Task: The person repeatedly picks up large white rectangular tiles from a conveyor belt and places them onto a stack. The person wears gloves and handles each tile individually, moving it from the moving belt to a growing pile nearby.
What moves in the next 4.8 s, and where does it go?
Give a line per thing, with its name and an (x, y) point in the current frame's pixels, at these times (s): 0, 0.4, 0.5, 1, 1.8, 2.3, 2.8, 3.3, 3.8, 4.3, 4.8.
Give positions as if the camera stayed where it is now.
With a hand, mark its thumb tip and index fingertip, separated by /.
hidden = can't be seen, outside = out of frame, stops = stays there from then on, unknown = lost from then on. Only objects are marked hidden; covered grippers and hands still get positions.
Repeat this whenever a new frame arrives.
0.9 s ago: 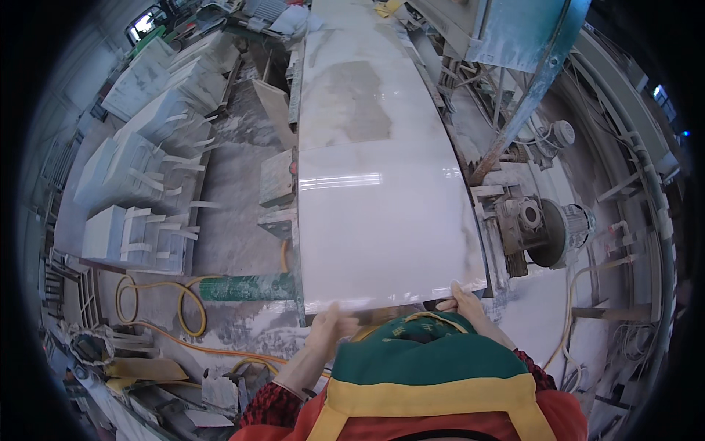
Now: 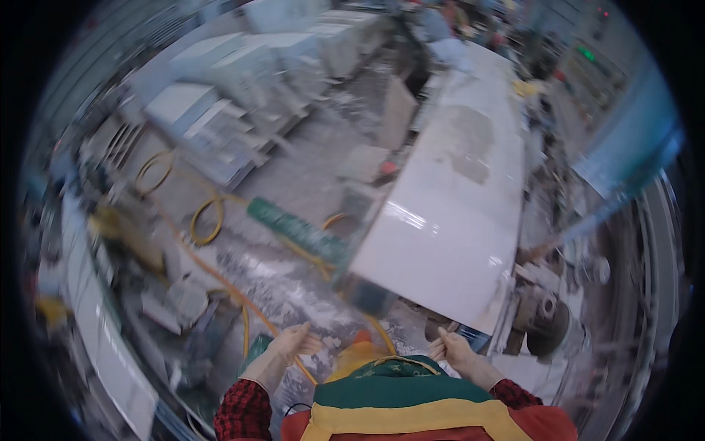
white marble slab with grey veins: (110, 347) (110, 347) (110, 347) (110, 347) (122, 355) (124, 361) (114, 351) (117, 353) (119, 353) (120, 356) (122, 360)
left hand: (307, 323)/(316, 339) outside outside outside outside outside (164, 434)/(149, 426) (166, 436)/(153, 429) (167, 438)/(153, 431) stops
right hand: (439, 327)/(426, 347) (340, 348)/(348, 367) (331, 363)/(343, 380) (257, 407)/(273, 413) (171, 394)/(158, 385) (172, 399)/(162, 390) (170, 399)/(161, 387) (169, 399)/(163, 389) (173, 401)/(161, 386) (171, 405)/(161, 391) (171, 408)/(161, 397)

